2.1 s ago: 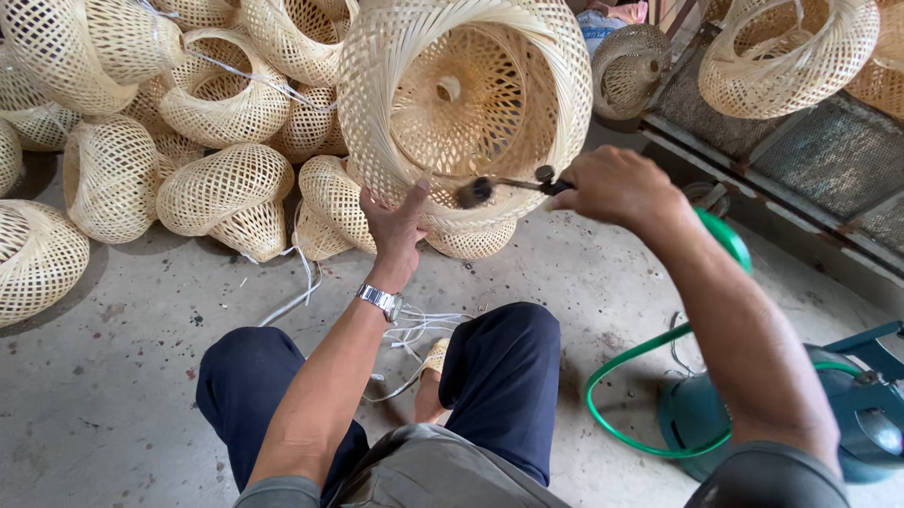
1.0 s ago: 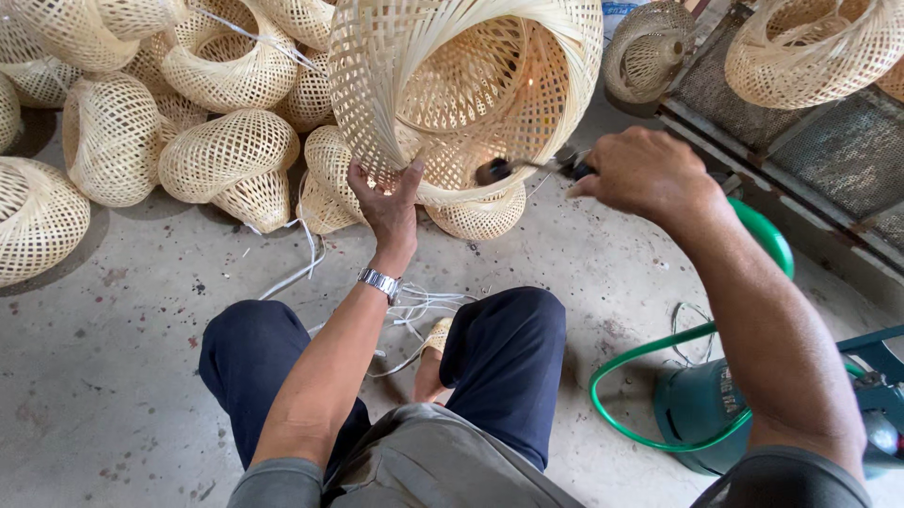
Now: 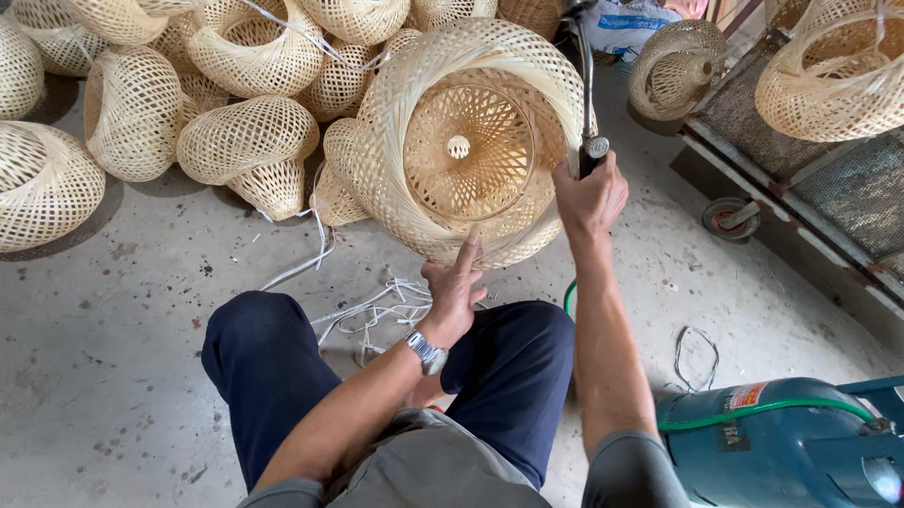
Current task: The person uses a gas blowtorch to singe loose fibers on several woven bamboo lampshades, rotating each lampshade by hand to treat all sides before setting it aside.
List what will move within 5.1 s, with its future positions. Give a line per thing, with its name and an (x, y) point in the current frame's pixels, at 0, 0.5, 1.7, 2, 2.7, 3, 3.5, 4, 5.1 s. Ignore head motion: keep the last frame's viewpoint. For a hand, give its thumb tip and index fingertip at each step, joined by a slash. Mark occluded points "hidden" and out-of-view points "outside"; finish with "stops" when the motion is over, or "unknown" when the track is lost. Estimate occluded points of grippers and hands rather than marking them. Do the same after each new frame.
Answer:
gas blowtorch with green hose: (588, 96) (552, 93) (452, 190) (446, 192) (492, 175) (506, 198) (510, 200) (490, 174) (488, 215)
woven bamboo lampshade: (469, 144) (490, 222) (417, 224) (402, 214) (411, 175) (437, 153) (450, 157) (445, 153) (425, 136)
left hand: (475, 242)/(438, 255) (428, 192)/(385, 138) (354, 235)/(361, 248) (354, 237)/(345, 243) (407, 216)/(334, 215) (429, 214)/(350, 191) (428, 219)/(359, 193) (414, 211)/(351, 193) (392, 202)/(333, 180)
right hand: (566, 159)/(589, 162) (569, 165)/(589, 157) (503, 226)/(511, 215) (481, 222)/(496, 212) (513, 225)/(529, 216) (537, 227)/(539, 225) (529, 222)/(547, 221) (510, 204)/(528, 202) (519, 235)/(548, 251)

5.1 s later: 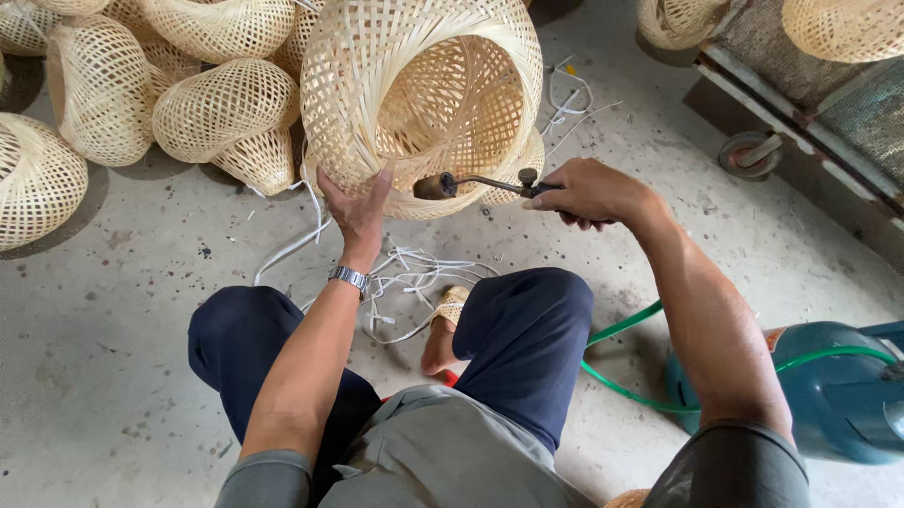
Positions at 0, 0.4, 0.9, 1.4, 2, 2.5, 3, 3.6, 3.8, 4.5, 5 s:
gas blowtorch with green hose: (497, 183) (522, 150) (557, 161) (578, 123) (458, 160) (532, 112) (547, 129) (569, 156) (581, 130) (601, 134) (574, 174)
woven bamboo lampshade: (421, 99) (406, 96) (351, 114) (365, 158) (391, 305) (379, 292) (337, 162) (363, 127) (361, 138) (310, 53) (353, 13)
left hand: (391, 177)/(326, 157) (388, 169)/(302, 145) (291, 159)/(263, 165) (273, 170)/(260, 151) (380, 244)/(394, 277) (387, 246)/(381, 258) (333, 132)/(336, 167) (243, 91)/(264, 106) (221, 93)/(254, 96) (245, 120)/(290, 98) (252, 89)/(291, 57)
right hand: (533, 204)/(564, 219) (558, 170)/(602, 169) (592, 199)/(616, 227) (594, 177)/(604, 199) (474, 197)/(482, 205) (504, 170)/(520, 180) unknown

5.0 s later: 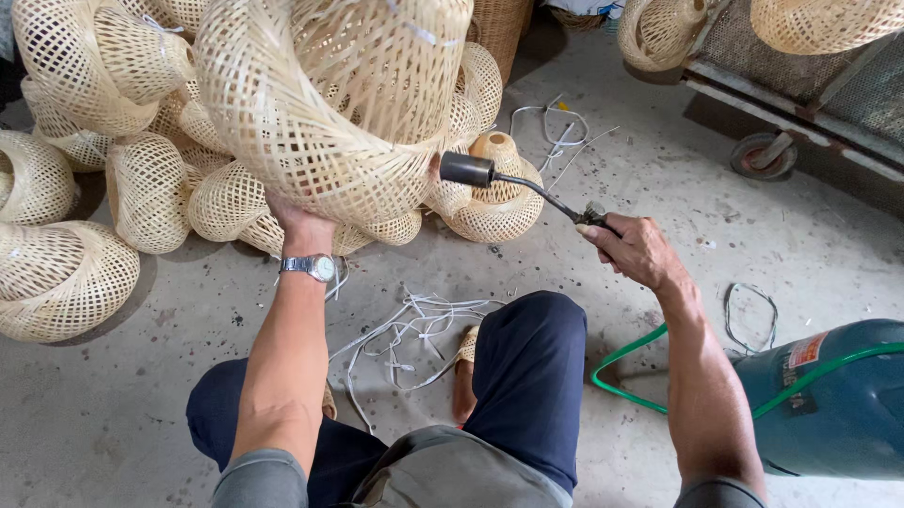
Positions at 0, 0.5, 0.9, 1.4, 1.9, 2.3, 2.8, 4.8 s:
gas blowtorch with green hose: (544, 193) (568, 177) (540, 134) (573, 107) (515, 214) (492, 178) (518, 114) hidden
woven bamboo lampshade: (336, 92) (338, 111) (370, 132) (368, 161) (323, 86) (312, 153) (347, 231) hidden
left hand: (261, 166)/(291, 135) (230, 150)/(263, 133) (261, 133)/(277, 160) (237, 181)/(277, 181) (260, 164)/(285, 130) (279, 184)/(323, 193) (246, 240)/(262, 265) outside
right hand: (586, 225)/(602, 251) (602, 206)/(611, 235) (588, 170)/(608, 198) (607, 144)/(615, 178) (554, 241)/(568, 262) (541, 211)/(557, 218) (571, 136)/(593, 166) unknown

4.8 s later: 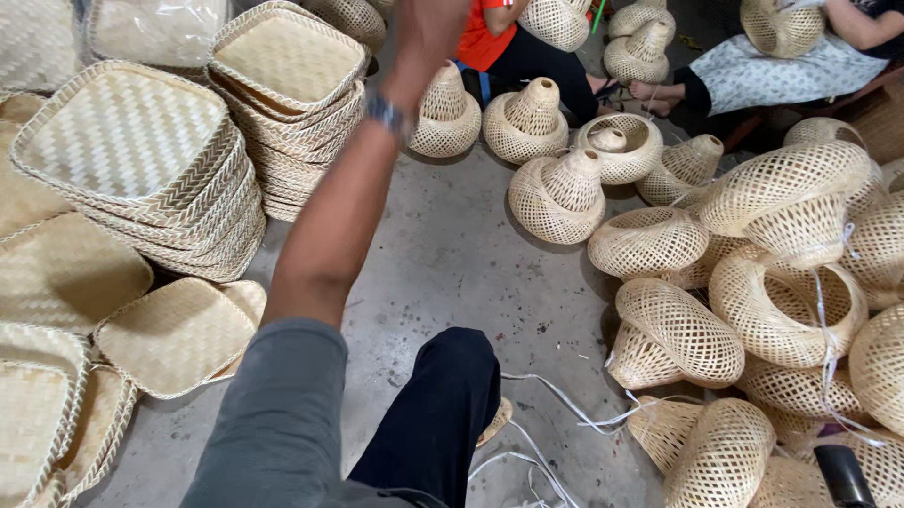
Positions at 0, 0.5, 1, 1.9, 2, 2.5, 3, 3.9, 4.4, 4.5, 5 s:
woven bamboo lampshade: outside outside outside outside outside outside outside outside outside outside (792, 465)
woven bamboo lampshade: (706, 452) (706, 452) (706, 452) (706, 452) (706, 452) (706, 452) (754, 455) (667, 456) (619, 396) (619, 387) (600, 356)
left hand: (484, 104)/(463, 60) (406, 380)/(397, 386) (510, 311)/(505, 287) (719, 493)/(739, 443) outside/(786, 466) (874, 505)/(857, 466) (732, 498)/(682, 429) outside (614, 489)/(591, 483) (607, 461)/(599, 465) (619, 434)/(602, 395)

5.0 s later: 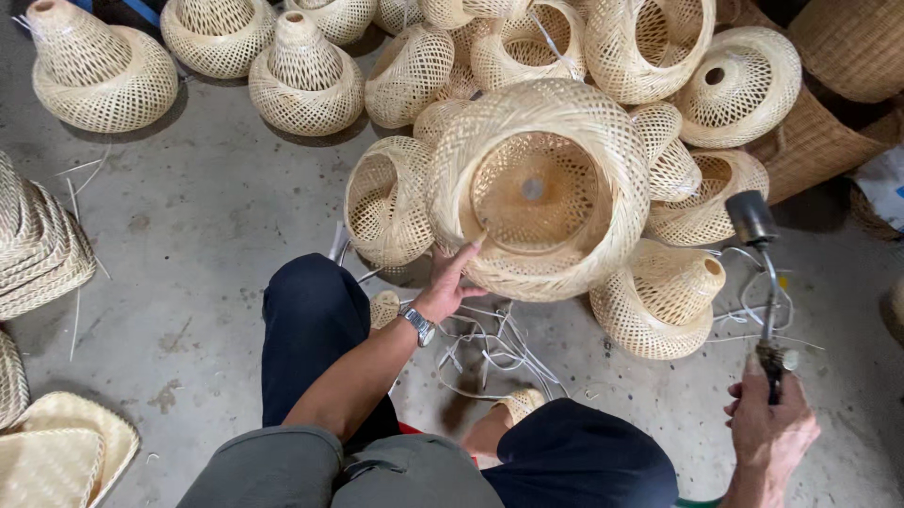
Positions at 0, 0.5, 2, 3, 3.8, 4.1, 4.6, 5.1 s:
gas blowtorch with green hose: (771, 296) (662, 281) (687, 282) (683, 312) (678, 307) (695, 319) (681, 313) (668, 323)
woven bamboo lampshade: (537, 190) (509, 129) (498, 187) (480, 169) (502, 227) (517, 209) (512, 183) (549, 172)
left hand: (473, 247)/(448, 229) (461, 213)/(416, 187) (455, 134)/(421, 103) (533, 96)/(521, 82) (488, 168)/(523, 184) (484, 168)/(518, 184) (495, 164)/(525, 186) (500, 160)/(518, 195)
right hand: (748, 357)/(744, 368) (675, 359)/(681, 365) (725, 365)/(717, 366) (702, 387)/(695, 407) (688, 371)/(693, 370) (704, 397)/(698, 401) (694, 392)/(691, 402) (695, 397)/(688, 405)

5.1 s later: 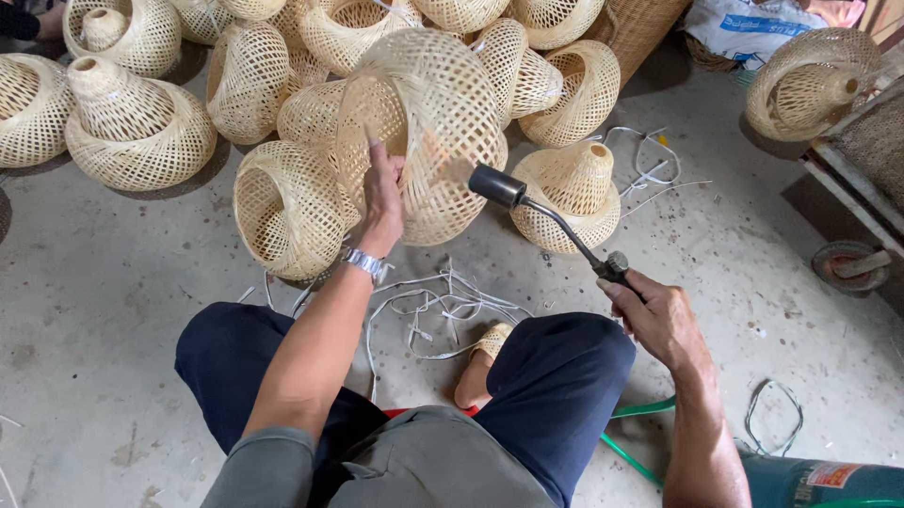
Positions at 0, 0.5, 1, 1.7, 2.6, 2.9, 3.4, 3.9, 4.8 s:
gas blowtorch with green hose: (568, 230) (580, 213) (611, 163) (594, 61) (594, 133) (593, 38) (641, 96) (641, 94) (607, 154)
woven bamboo lampshade: (420, 137) (421, 160) (385, 131) (398, 128) (361, 99) (373, 96) (359, 115) (372, 145) (265, 25)
left hand: (369, 142)/(403, 169) (435, 211)/(405, 193) (419, 248)/(394, 225) (387, 256)/(381, 247) (372, 226)/(370, 222) (379, 232)/(371, 219) (298, 208)/(272, 174) (201, 170)/(246, 150) (207, 141)/(246, 109)
right hand: (609, 282)/(608, 291) (629, 269)/(630, 257) (665, 226)/(669, 228) (656, 110)/(666, 112) (647, 184)/(668, 175) (647, 110)/(673, 102) (708, 151)/(713, 187) (696, 150)/(697, 181) (663, 220)/(665, 244)

